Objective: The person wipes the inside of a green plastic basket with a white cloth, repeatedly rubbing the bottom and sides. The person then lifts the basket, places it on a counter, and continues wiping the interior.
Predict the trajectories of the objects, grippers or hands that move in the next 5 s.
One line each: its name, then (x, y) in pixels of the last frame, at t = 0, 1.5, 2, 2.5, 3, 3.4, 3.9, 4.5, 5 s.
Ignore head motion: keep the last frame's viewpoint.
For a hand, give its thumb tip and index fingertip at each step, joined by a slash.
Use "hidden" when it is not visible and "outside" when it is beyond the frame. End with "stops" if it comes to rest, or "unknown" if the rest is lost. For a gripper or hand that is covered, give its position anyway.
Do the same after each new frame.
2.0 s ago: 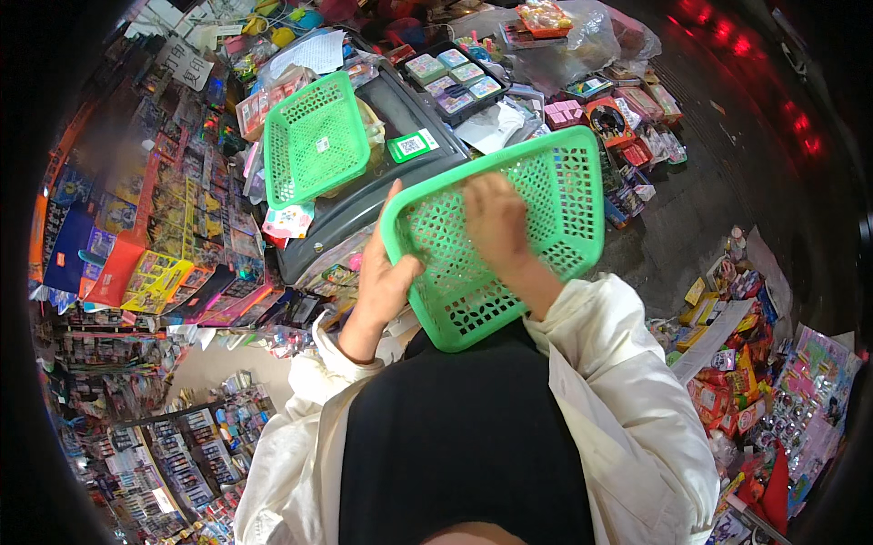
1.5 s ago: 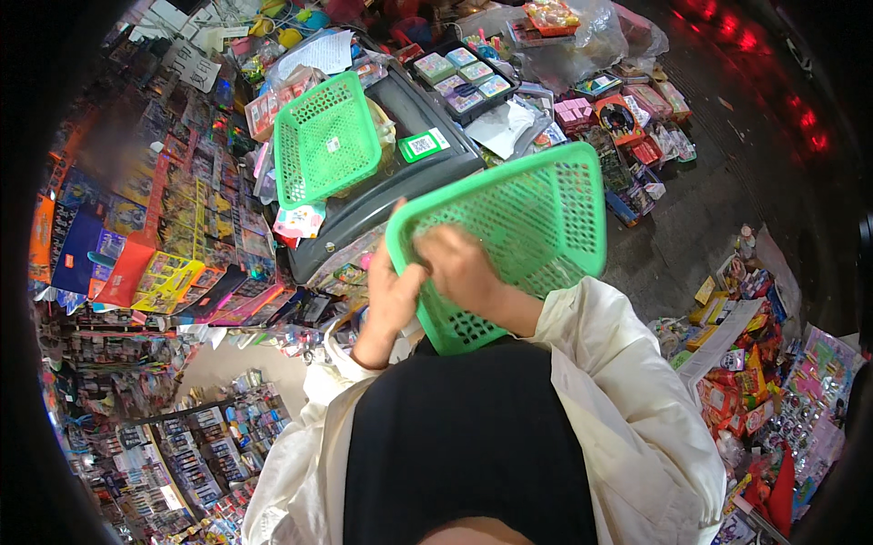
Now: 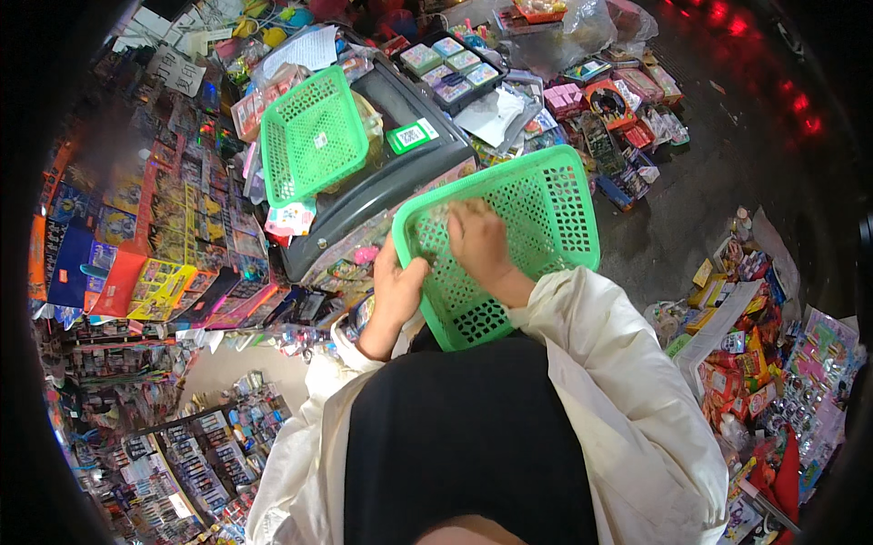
green plastic basket: (502, 245) (490, 204) (508, 178) (523, 167) (523, 170) (488, 170) (468, 115) (347, 135) (321, 164)
crumpled soiled wipe: (441, 213) (408, 244) (460, 254) (467, 235) (514, 188) (546, 157) (451, 176) (580, 128) (617, 160)
left hand: (419, 263)/(417, 226) (399, 223)/(401, 184) (416, 218)/(411, 162) (440, 200)/(445, 146) (444, 186)/(447, 134) (411, 202)/(405, 159) (380, 194)/(361, 148) (276, 234)/(267, 210) (259, 266)/(259, 244)
right hand: (438, 229)/(437, 219) (423, 252)/(417, 242) (481, 262)/(466, 252) (486, 248)/(473, 238) (478, 219)/(475, 217) (537, 165)/(537, 164) (473, 183)/(461, 178) (595, 140)/(591, 126) (619, 171)/(620, 165)

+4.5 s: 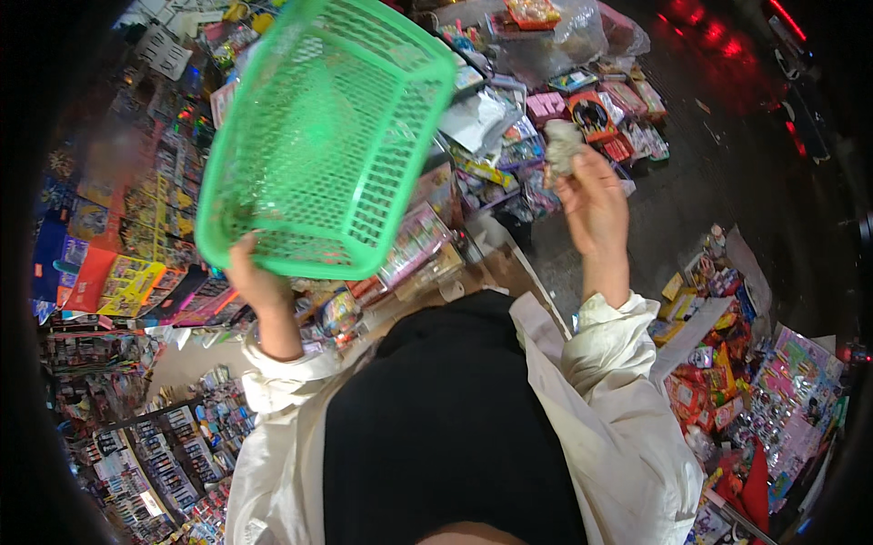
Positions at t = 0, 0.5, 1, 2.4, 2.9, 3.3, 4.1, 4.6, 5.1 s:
green plastic basket: (322, 136) (295, 164) (300, 178) (419, 144) (581, 138) (597, 139) (693, 216) (676, 271) (662, 279)
crumpled soiled wipe: (562, 146) (595, 176) hidden hidden hidden hidden hidden hidden hidden
pink and white wet wipes pack: (260, 215) (260, 215) (260, 215) (260, 215) (260, 215) (264, 206) (283, 217) (275, 219) (265, 210)
left hand: (245, 237)/(237, 210) (227, 268)/(228, 245) (236, 278)/(242, 257) (352, 257)/(310, 214) (312, 271)/(307, 271) (265, 211)/(261, 211) (275, 204)/(266, 206) (260, 200)/(263, 205) (288, 193)/(288, 195)
right hand: (577, 159)/(573, 145) (597, 188)/(597, 181) (577, 167)/(574, 168) (481, 208)/(476, 198) (604, 195)/(616, 192) (589, 195)/(598, 187) (670, 252)/(685, 251) (646, 309)/(654, 309) (621, 321)/(616, 322)

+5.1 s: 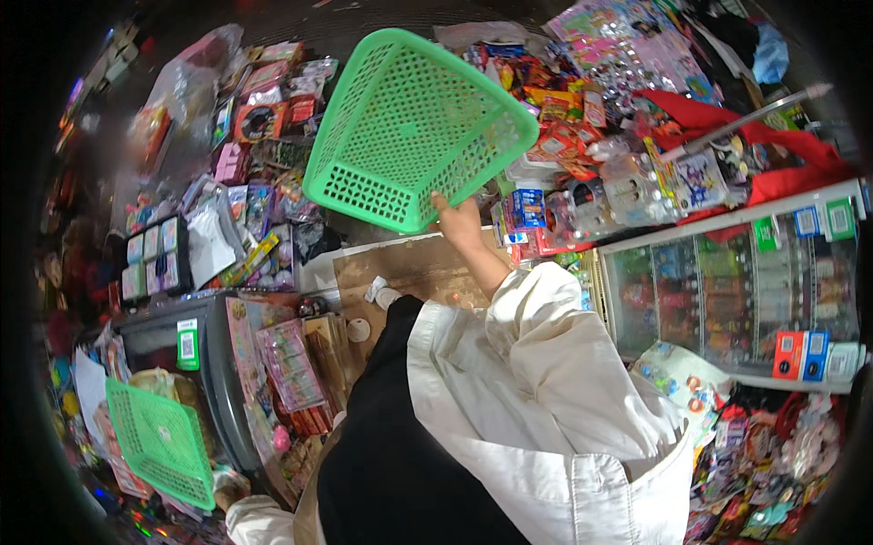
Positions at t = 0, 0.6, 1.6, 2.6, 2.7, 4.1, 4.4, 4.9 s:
green plastic basket: (412, 132) (368, 264) (360, 292) (323, 264) (322, 261) (288, 162) (245, 147) (156, 294)
pink and white wet wipes pack: (229, 482) hidden hidden (239, 478) (241, 479) (216, 501) (230, 506) (227, 499)
left hand: (219, 454)/(221, 454) (206, 389)/(207, 390) (201, 380)/(201, 380) (229, 474)/(229, 473) (229, 476)/(230, 475) (221, 500)/(225, 507) (240, 512)/(238, 513) (244, 502)/(237, 508)
right hand: (433, 193)/(432, 197) (446, 274)/(448, 258) (429, 285)/(431, 280) (389, 228)/(382, 215) (386, 226)/(379, 213) (336, 168)/(338, 168) (287, 195)/(283, 189) (218, 305)/(210, 304)

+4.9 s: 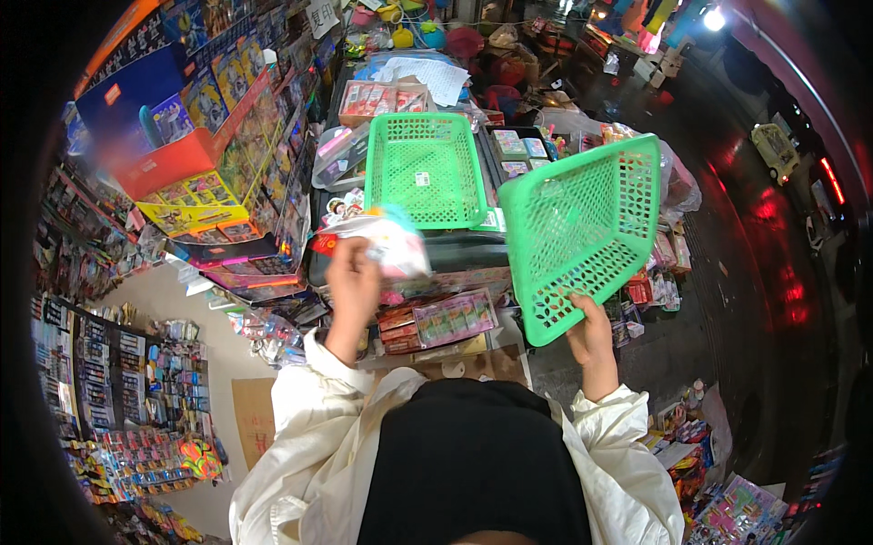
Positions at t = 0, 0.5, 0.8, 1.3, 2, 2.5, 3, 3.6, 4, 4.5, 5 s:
green plastic basket: (582, 232) (580, 230) (595, 234) (554, 208) (525, 239) (528, 247) (519, 259) (526, 268) (412, 299) (351, 312) (448, 277)
green plastic basket with sticker: (424, 172) (424, 172) (424, 172) (424, 172) (424, 172) (424, 172) (424, 172) (424, 172) (424, 172) (427, 163) (447, 268)
clean white wipe: hidden hidden (445, 246) (420, 328) (338, 250) (433, 221) (473, 285) (508, 274) (564, 227) (490, 248) (547, 369)
pink and white wet wipes pack: (382, 243) (471, 291) (483, 291) (452, 285) (340, 208) stops
left hand: (370, 258)/(365, 248) (476, 290)/(471, 279) (416, 244)/(409, 230) (396, 298)/(408, 302) (335, 225)/(327, 238) (420, 231)/(417, 208) (456, 242)/(459, 222) (476, 297)/(469, 239) (363, 311)/(366, 269) (319, 320)/(307, 294) (376, 260)/(393, 256)
right hand: (576, 295)/(568, 281) (543, 286)/(526, 265) (557, 290)/(548, 277) (526, 276)/(513, 261) (536, 306)/(537, 292) (548, 318)/(542, 308) (568, 318)/(561, 312) (512, 274)/(512, 266) (556, 228)/(549, 230) (481, 211)/(486, 220) (524, 315)/(529, 321)

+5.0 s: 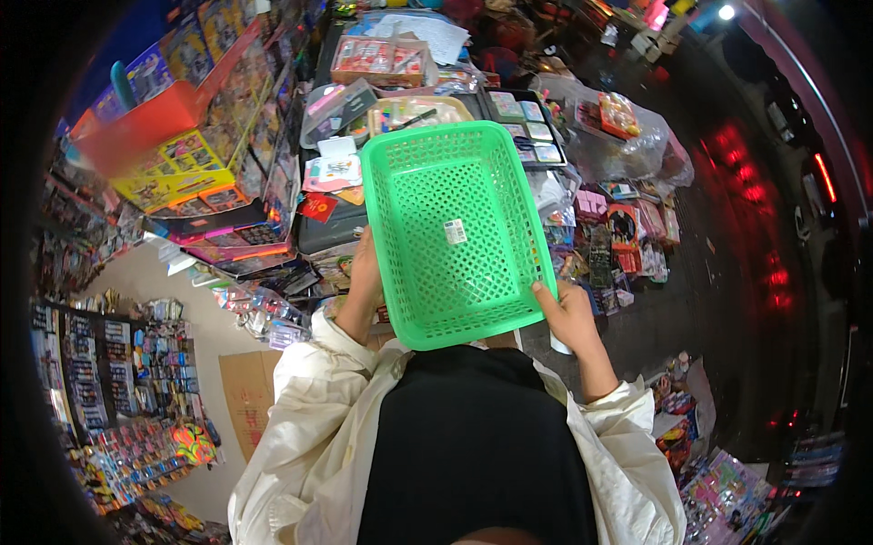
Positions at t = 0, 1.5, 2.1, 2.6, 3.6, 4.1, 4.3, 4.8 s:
green plastic basket with sticker: (457, 233) (546, 298) (540, 289) (555, 292) (568, 307) (569, 310) (562, 302) (563, 304)
clean white wipe: (561, 341) (614, 188) (644, 252) (592, 211) (600, 240) (630, 244) (652, 269) (687, 290)
left hand: (376, 225)/(393, 220) (463, 328)/(475, 268) (461, 317)/(469, 259) (473, 318)/(483, 257) (477, 334)/(498, 278) (473, 338)/(496, 280) (462, 336)/(480, 278) (451, 338)/(475, 284)
right hand: (536, 284)/(539, 290) (593, 194)/(591, 173) (660, 233)/(658, 223) (601, 218)/(606, 208) (611, 231)/(610, 224) (625, 241)/(626, 234) (653, 256)/(655, 250) (680, 288)/(687, 272)

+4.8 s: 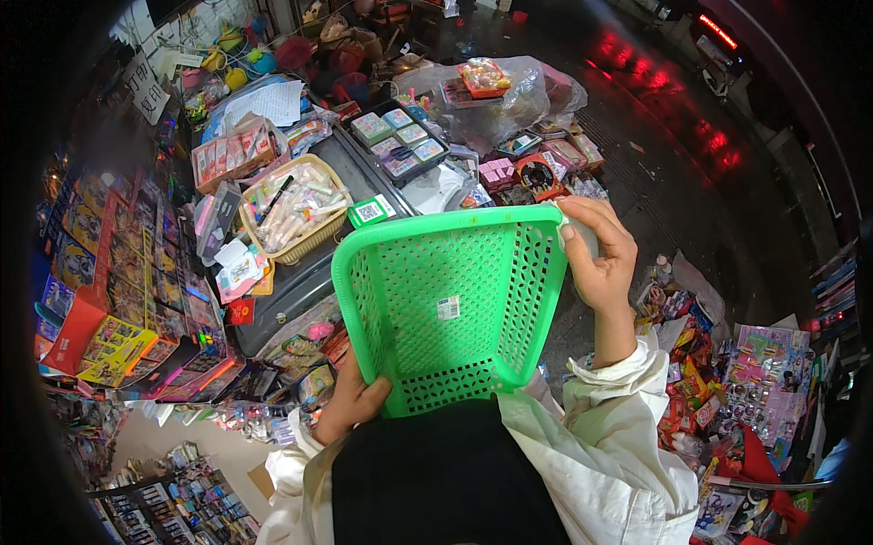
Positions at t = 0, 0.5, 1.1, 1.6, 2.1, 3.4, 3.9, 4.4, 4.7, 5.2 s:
green plastic basket with sticker: (450, 307) (462, 304) (431, 291) (447, 302) (446, 303) (458, 306) stops
clean white wipe: (566, 229) (387, 200) (404, 392) (381, 275) (375, 273) (484, 228) (469, 230) (490, 239) (485, 232) (486, 229)
left hand: (379, 380)/(373, 324) (400, 364)/(391, 293) (377, 332)/(371, 286) (390, 350)/(382, 295) (389, 350)/(383, 291) (400, 353)/(396, 288) (403, 356)/(397, 289) (398, 355)/(396, 294) stops
right hand: (567, 227)/(565, 207) (405, 226)/(395, 217) (404, 382)/(400, 383) (387, 290)/(383, 282) (391, 270)/(377, 247) (490, 246)/(491, 239) (469, 247)/(465, 227) (481, 261)/(479, 241) (481, 257)/(480, 246) (485, 259)/(485, 247)

